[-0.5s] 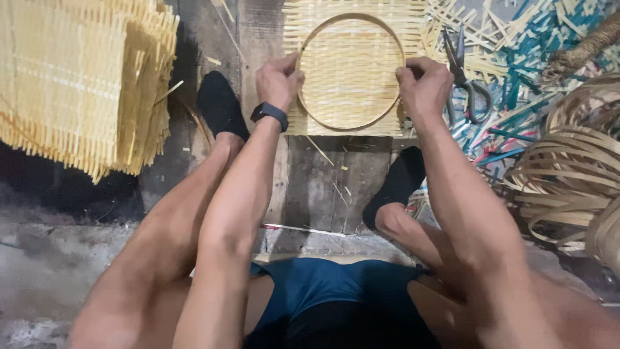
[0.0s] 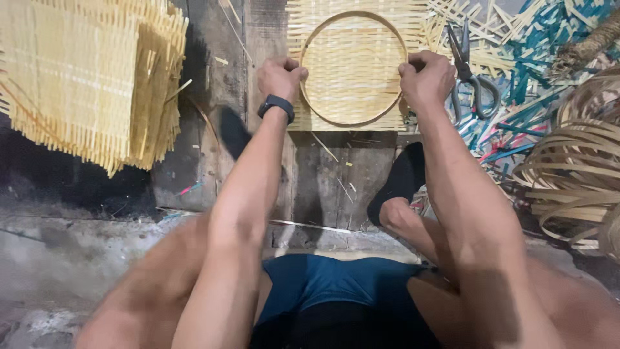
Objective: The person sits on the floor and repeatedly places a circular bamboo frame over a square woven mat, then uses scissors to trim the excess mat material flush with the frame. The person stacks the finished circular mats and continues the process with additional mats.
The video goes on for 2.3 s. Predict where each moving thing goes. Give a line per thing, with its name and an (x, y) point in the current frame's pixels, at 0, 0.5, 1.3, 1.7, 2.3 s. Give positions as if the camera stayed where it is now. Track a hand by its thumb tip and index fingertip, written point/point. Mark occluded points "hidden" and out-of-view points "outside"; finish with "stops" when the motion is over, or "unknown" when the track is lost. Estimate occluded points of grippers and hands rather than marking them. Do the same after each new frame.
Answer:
circular bamboo frame: (354, 69) (353, 78) (354, 83) (364, 85) (363, 82)
left hand: (304, 72)/(296, 67) (303, 80)/(296, 71) (318, 64)/(310, 51) (355, 31)/(348, 28) (355, 28)/(350, 26)
right hand: (404, 67)/(409, 61) (404, 74)/(412, 68) (367, 119)/(382, 68) (338, 128)/(338, 87) (333, 141)/(338, 94)

